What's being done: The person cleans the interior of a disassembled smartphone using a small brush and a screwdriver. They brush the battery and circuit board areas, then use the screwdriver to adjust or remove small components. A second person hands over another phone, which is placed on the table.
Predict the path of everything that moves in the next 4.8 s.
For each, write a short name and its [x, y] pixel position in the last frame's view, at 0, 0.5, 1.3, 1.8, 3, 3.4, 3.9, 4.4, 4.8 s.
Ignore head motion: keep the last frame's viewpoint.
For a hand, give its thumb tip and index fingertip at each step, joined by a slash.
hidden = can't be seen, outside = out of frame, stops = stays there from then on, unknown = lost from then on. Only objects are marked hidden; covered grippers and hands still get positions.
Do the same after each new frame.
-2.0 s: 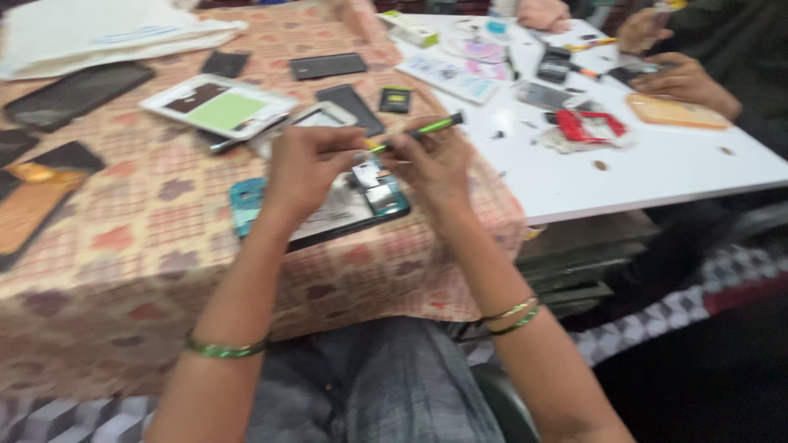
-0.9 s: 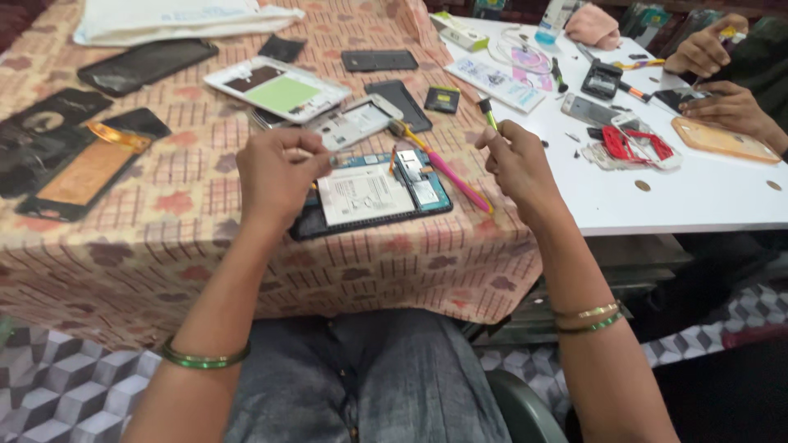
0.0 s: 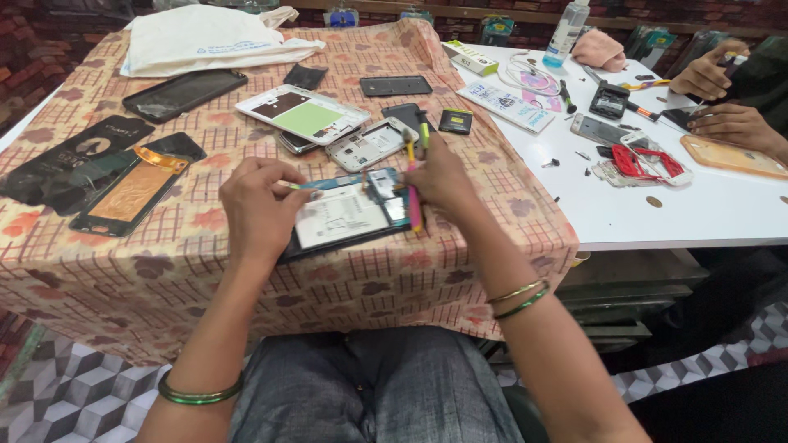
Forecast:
green and black screwdriver: [425, 133] [376, 125] [482, 185] [440, 246] [525, 223] [510, 181] [459, 184] [546, 190] [425, 260]
pink and yellow tool: [414, 191] [367, 175] stops
opened phone with teal circuit board and white battery: [339, 212] [302, 212] [295, 210] stops
small thin brush: [291, 186] [239, 188] [231, 180] [195, 177] [191, 183] [190, 182] [225, 179] [290, 198] hidden
silver-edged phone with removable yellow back: hidden hidden hidden [548, 169] [548, 169] [461, 186] [431, 182] [380, 190] [380, 190]
left hand: [310, 193]/[301, 180] [255, 193]/[247, 186] [244, 180]/[232, 171] [224, 171]/[207, 168] [227, 173]/[210, 171] [225, 171]/[212, 169] [258, 176]/[245, 171] [319, 204]/[312, 188] [369, 251]/[366, 228]
right hand: [402, 177]/[423, 154] [352, 164]/[376, 149] [466, 189]/[463, 205] [433, 253]/[436, 240] [490, 233]/[506, 200] [486, 223]/[490, 161] [440, 219]/[459, 160] [491, 175]/[489, 178] [386, 261]/[373, 246]

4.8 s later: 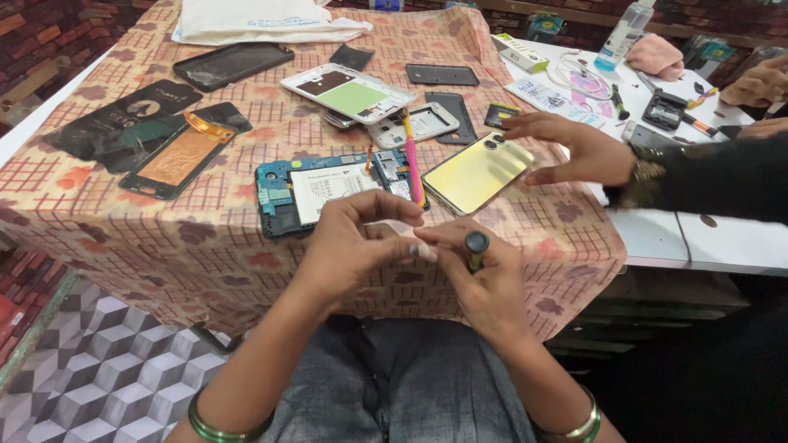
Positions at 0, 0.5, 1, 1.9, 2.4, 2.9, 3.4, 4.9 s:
green and black screwdriver: [475, 253] [489, 120] [470, 140] [463, 144] [455, 137] [499, 145] [498, 170] [487, 177]
pink and yellow tool: [412, 160] [412, 160] [412, 160] [412, 160] [427, 145] [434, 152] stops
left hand: [417, 238]/[415, 215] [378, 136]/[371, 135] [363, 128]/[362, 131] [357, 120]/[353, 129] [384, 133]/[371, 144] [402, 164]/[406, 155] [405, 170]/[411, 164] [397, 185]/[407, 172]
right hand: [433, 251]/[422, 234] [474, 101]/[468, 137] [489, 137]/[454, 123] [431, 159]/[447, 154] [435, 162]/[438, 148] [556, 125]/[476, 129] [487, 168]/[481, 162] [476, 173]/[476, 174]

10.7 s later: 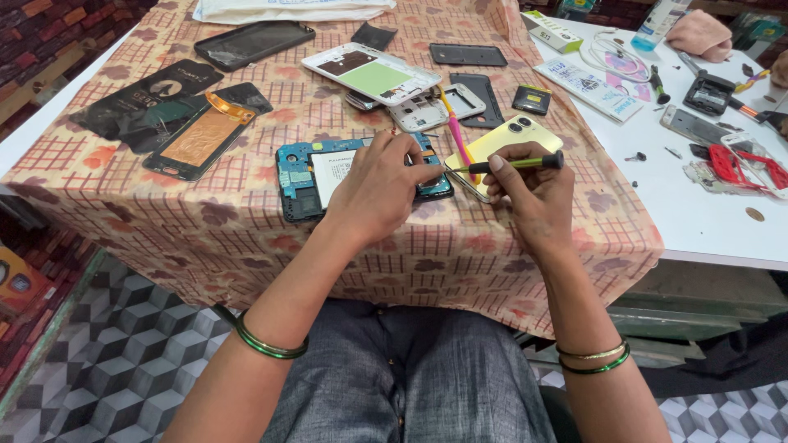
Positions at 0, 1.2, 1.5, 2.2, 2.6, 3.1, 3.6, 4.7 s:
green and black screwdriver: [505, 165] [502, 130] [495, 130] [492, 131] [466, 116] [466, 106] [453, 106] [464, 105]
left hand: [407, 183]/[439, 174] [407, 186]/[433, 177] [407, 186]/[433, 180] [412, 186]/[436, 179] [410, 154]/[426, 138] [474, 108]/[462, 99] [466, 98]/[454, 90] [470, 108]/[465, 93]
right hand: [494, 160]/[494, 160] [502, 120]/[496, 124] [491, 121]/[486, 126] [487, 124]/[482, 127] [452, 124]/[456, 126] [451, 134]/[458, 130] [453, 141]/[448, 126] [449, 139]/[454, 131]

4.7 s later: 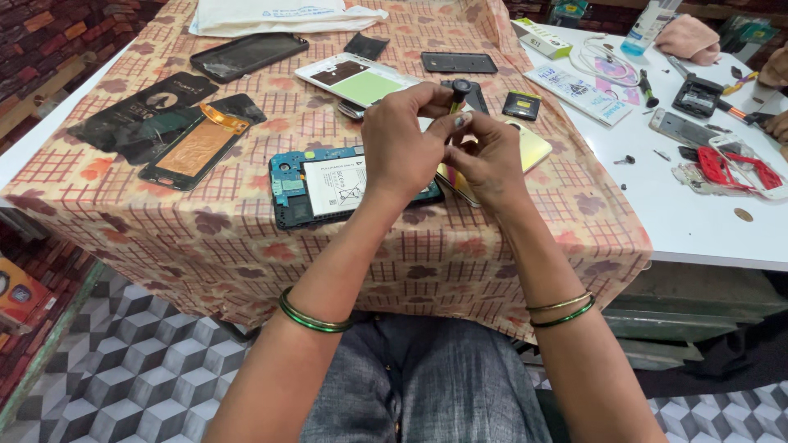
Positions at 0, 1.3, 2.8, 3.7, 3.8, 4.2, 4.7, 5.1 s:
green and black screwdriver: [453, 113] [439, 117] [445, 116] [442, 120] [442, 119] [465, 119] [486, 131] [473, 129]
left hand: [458, 116]/[453, 101] [444, 101]/[445, 87] [455, 117]/[450, 102] [443, 114]/[443, 91] [444, 114]/[442, 89] [441, 101]/[446, 95] [423, 207]/[409, 164] [418, 215]/[404, 165]
right hand: [440, 146]/[444, 138] [440, 143]/[436, 122] [436, 145]/[444, 135] [443, 141]/[439, 133] [441, 147]/[442, 140] [442, 142]/[463, 134] [466, 132]/[471, 129] [453, 137]/[457, 136]

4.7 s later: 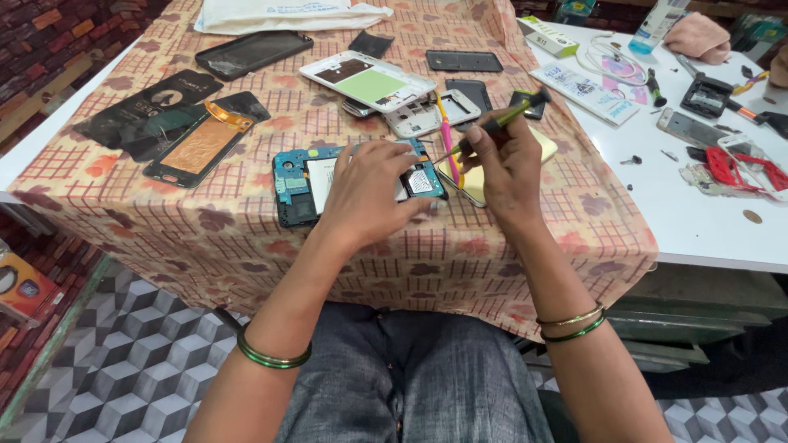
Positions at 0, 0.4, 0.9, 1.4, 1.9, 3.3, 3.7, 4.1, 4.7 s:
green and black screwdriver: [492, 127] [479, 124] [470, 126] [471, 126] [453, 118] [537, 109] [576, 152] [516, 187] [551, 234]
pink and yellow tool: [448, 138] [448, 138] [448, 138] [448, 138] [448, 138] [448, 138] [441, 129] [448, 112] [432, 106]
left hand: [427, 203]/[414, 160] [422, 211]/[409, 161] [420, 211]/[409, 163] [420, 210]/[408, 164] [446, 133]/[431, 106] [457, 120]/[454, 105] [467, 170]/[459, 157] [433, 146]/[428, 138] [460, 143]/[446, 138]
right hand: [472, 128]/[477, 125] [459, 132]/[463, 131] [453, 135]/[458, 134] [451, 136]/[458, 132] [444, 136]/[459, 136] [508, 110]/[518, 105] [558, 118]/[548, 125] [483, 187]/[501, 173] [543, 199]/[538, 198]

